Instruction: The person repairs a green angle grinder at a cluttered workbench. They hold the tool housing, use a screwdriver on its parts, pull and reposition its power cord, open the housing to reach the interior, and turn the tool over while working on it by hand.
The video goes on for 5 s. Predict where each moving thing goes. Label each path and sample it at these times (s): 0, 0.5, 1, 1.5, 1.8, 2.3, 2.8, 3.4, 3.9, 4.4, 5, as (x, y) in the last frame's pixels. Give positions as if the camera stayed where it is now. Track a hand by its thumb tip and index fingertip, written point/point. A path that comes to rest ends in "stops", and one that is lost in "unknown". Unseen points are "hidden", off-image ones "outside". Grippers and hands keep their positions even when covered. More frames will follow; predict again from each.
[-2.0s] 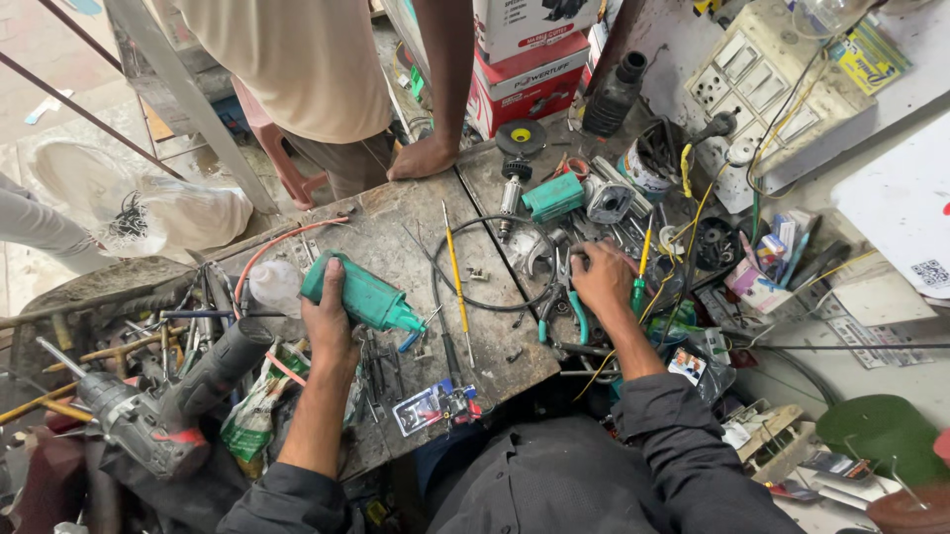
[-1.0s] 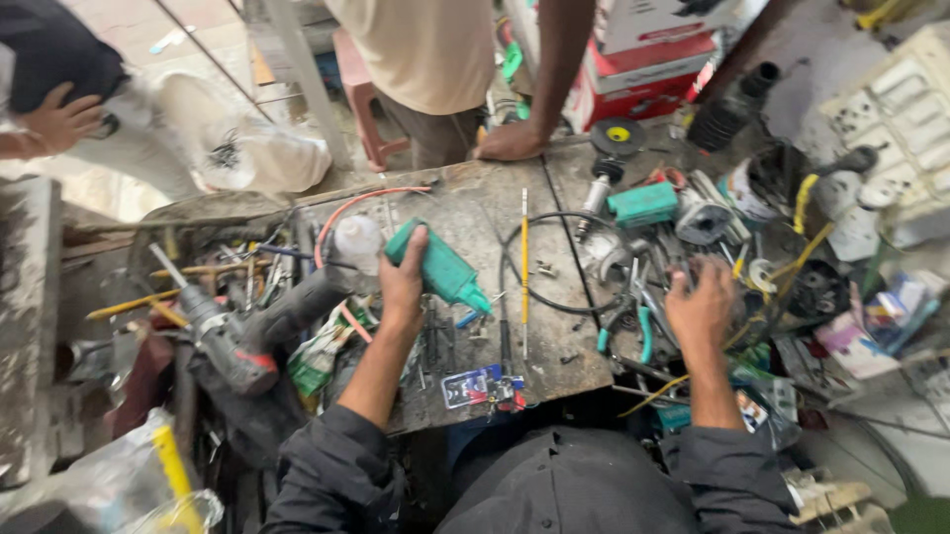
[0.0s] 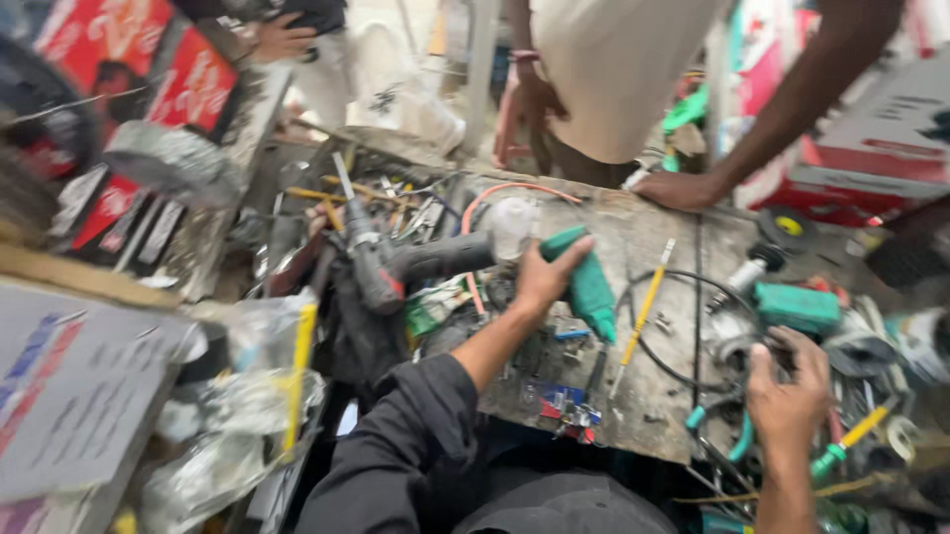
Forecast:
green angle grinder housing: (586, 285) (462, 187) (386, 180) (368, 147) (374, 141) (393, 188) (429, 239) (440, 242) (449, 246) (432, 284) (454, 310)
grey cordless drill: (389, 264) (389, 264) (247, 187) (227, 71) (233, 75) (232, 135) (272, 220) (289, 274) stops
long metal T-handle screwdriver: hidden hidden hidden hidden hidden hidden hidden hidden (188, 159) (64, 55) (630, 386)
left hand: (591, 248)/(567, 248) (464, 192)/(446, 191) (386, 179)/(383, 180) (361, 166)/(365, 173) (368, 164)/(371, 172) (391, 193)/(391, 194) (423, 238)/(421, 232) (437, 273)/(435, 258) (429, 288)/(430, 266) (437, 298)/(428, 269) (471, 305)/(441, 275)
right hand: (766, 352)/(778, 341) (285, 173)/(283, 138) (213, 175)/(201, 141) (144, 92)/(170, 73) (148, 85)/(177, 75) (170, 151)/(186, 115) (234, 238)/(229, 196) (164, 154)/(171, 149) (176, 181)/(201, 177) (63, 51)/(72, 52) (638, 380)/(643, 388)

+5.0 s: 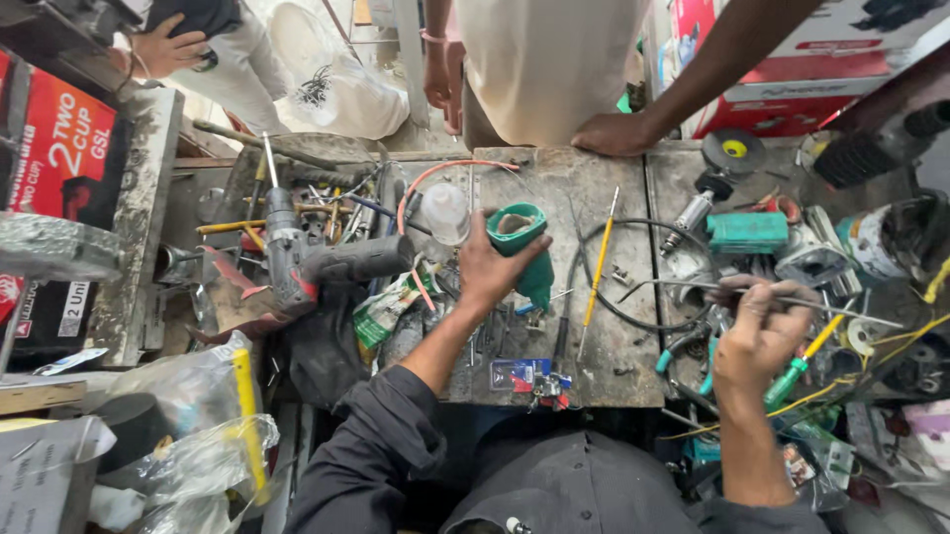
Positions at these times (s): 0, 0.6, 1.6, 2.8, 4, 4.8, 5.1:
green angle grinder housing: (524, 252) (513, 265) (514, 262) (533, 265) (561, 269) (571, 270) (573, 268)
long metal T-handle screwdriver: (750, 294) (696, 360) (638, 408) (692, 400) (690, 374) (719, 288) (691, 292)
left hand: (545, 241)/(499, 216) (489, 227)/(513, 235) (480, 233)/(512, 240) (507, 228)/(543, 239) (538, 229)/(570, 242) (553, 229)/(579, 242) (556, 227)/(582, 240)
right hand: (759, 286)/(766, 294) (678, 354)/(661, 356) (653, 411)/(627, 407) (719, 402)/(687, 393) (684, 365)/(678, 370) (711, 303)/(690, 287) (717, 314)/(654, 292)

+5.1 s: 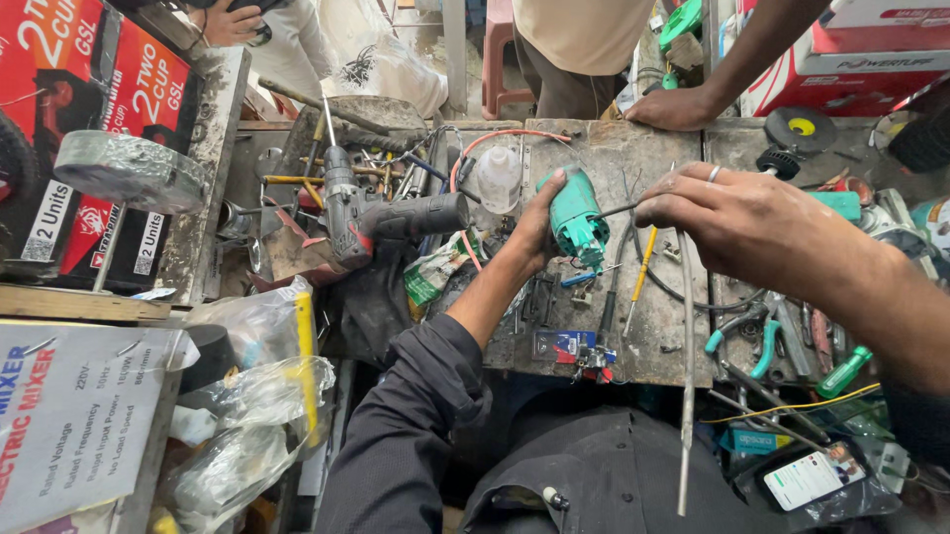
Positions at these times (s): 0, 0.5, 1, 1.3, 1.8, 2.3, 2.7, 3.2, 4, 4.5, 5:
green angle grinder housing: (576, 217) (582, 222) (588, 221) (588, 219) (586, 221) (594, 226) (598, 228) (597, 223) (605, 227) stops
long metal T-handle screwdriver: (677, 211) (661, 208) (670, 255) (674, 262) (705, 229) (709, 190) (679, 198) (693, 228) (717, 244) (752, 224) (699, 238)
left hand: (560, 172)/(588, 190) (571, 174)/(598, 194) (573, 177)/(602, 206) (571, 177)/(597, 210) (567, 181)/(594, 210) (581, 184)/(604, 212) (583, 182)/(601, 217) (579, 182)/(604, 215) (590, 181)/(609, 211) (591, 189)/(609, 203) (595, 194)/(609, 204)
right hand: (703, 235)/(639, 209) (691, 231)/(622, 213) (693, 282)/(639, 263) (691, 296)/(643, 275) (719, 262)/(681, 242) (728, 220)/(686, 194) (709, 230)/(647, 210) (710, 256)/(657, 241) (717, 261)/(704, 252) (783, 237)/(760, 223) (669, 226)/(659, 230)

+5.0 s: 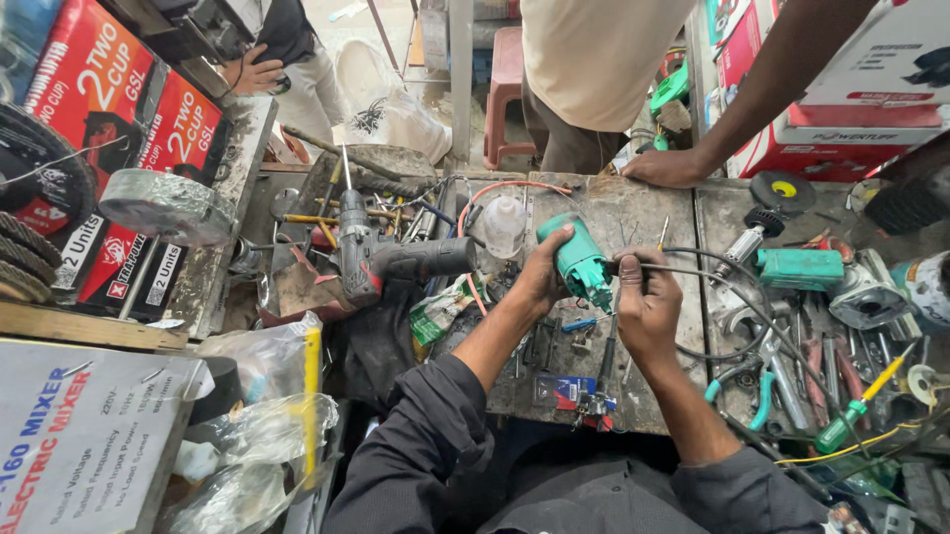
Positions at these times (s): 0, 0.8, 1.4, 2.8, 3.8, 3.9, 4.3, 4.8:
green angle grinder housing: (576, 260) (566, 264) (569, 268) (575, 272) (580, 279) (582, 279) (587, 277) (627, 303)
long metal T-handle screwdriver: (653, 267) (632, 294) (644, 291) (645, 306) (656, 308) (658, 308) (667, 303) (701, 298)
left hand: (566, 229)/(580, 240) (570, 236)/(568, 238) (574, 240)/(567, 237) (585, 247)/(580, 249) (593, 254)/(591, 257) (595, 255)/(593, 257) (606, 257)/(574, 237) (671, 331)/(612, 257)
right hand: (626, 256)/(619, 260) (611, 281)/(602, 281) (617, 284)/(609, 281) (629, 298)/(620, 298) (640, 299)/(631, 298) (642, 299)/(632, 298) (659, 301)/(650, 297) (693, 300)/(688, 296)

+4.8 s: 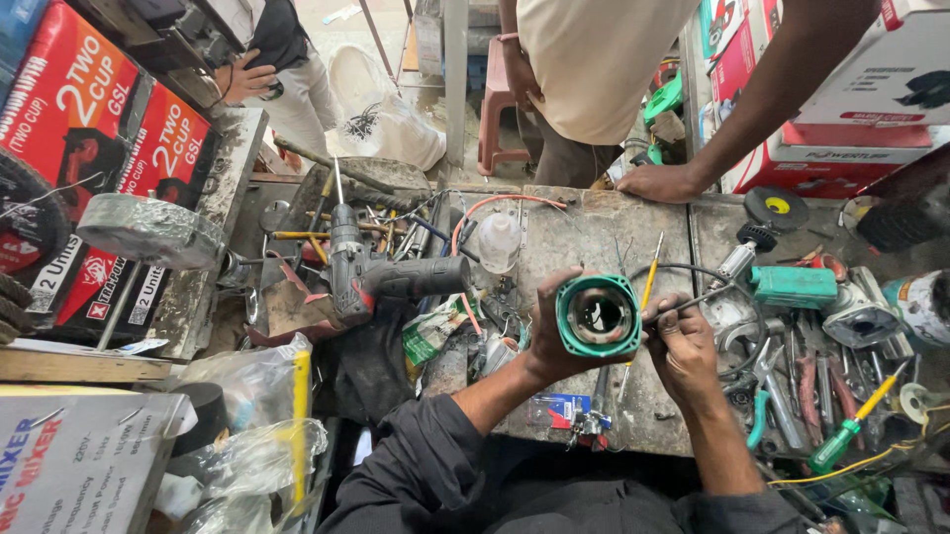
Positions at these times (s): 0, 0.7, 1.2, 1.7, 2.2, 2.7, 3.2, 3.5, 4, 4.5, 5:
green angle grinder housing: (598, 316) (627, 366) (635, 368) (639, 364) (580, 296) (574, 283) (581, 287) (580, 284) (581, 292) (590, 304) (592, 305)
long metal T-handle screwdriver: (675, 309) (661, 297) (658, 301) (666, 304) (673, 301) (681, 326) (675, 323) (668, 326) (666, 328) (660, 304) (653, 311)
left hand: (641, 343)/(583, 270) (628, 359)/(614, 340) (633, 367)/(625, 353) (635, 367)/(624, 351) (622, 317)/(561, 262) (569, 258)/(560, 246) (589, 263)/(567, 247) (585, 260)/(562, 247) (590, 265)/(586, 264) (605, 279)/(600, 275) (613, 285)/(584, 271)
right hand: (667, 310)/(662, 306) (650, 311)/(644, 310) (645, 311)/(645, 309) (657, 310)/(657, 309) (663, 305)/(667, 301) (652, 314)/(656, 314) (641, 319)/(639, 310) (641, 315)/(639, 309) (642, 318)/(636, 317) (654, 304)/(648, 301) (648, 311)/(635, 304)

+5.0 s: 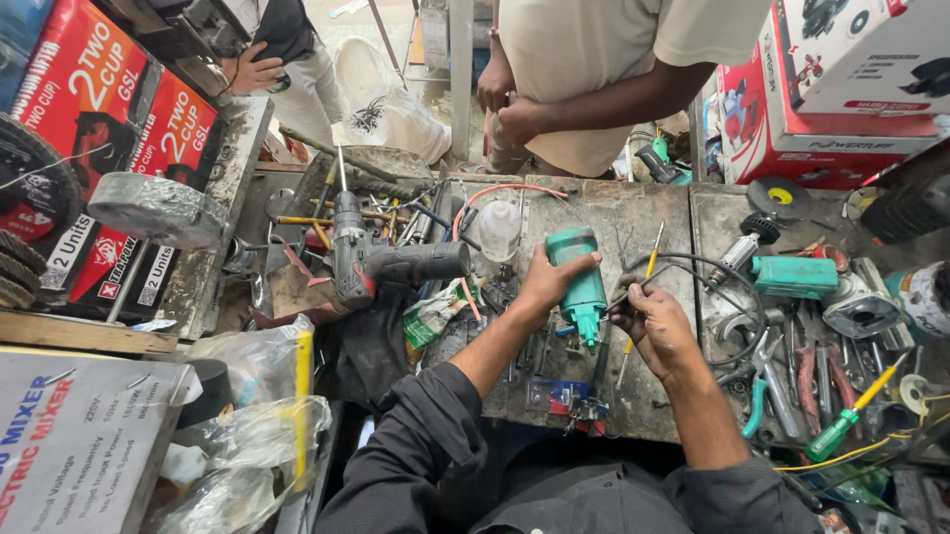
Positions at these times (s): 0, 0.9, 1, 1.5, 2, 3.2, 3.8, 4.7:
long metal T-handle screwdriver: (638, 286) (640, 250) stops
left hand: (597, 258)/(571, 247) (592, 255)/(555, 244) (593, 255)/(555, 244) (593, 258)/(572, 247) (593, 261)/(563, 247) (602, 270)/(587, 261) (585, 257)/(601, 285) (579, 254)/(591, 283)
right hand: (633, 285)/(621, 280) (609, 311)/(608, 297) (606, 313)/(603, 296) (605, 306)/(609, 305) (610, 319)/(609, 305) (624, 305)/(615, 308) (626, 279)/(628, 293) (638, 277)/(628, 287)

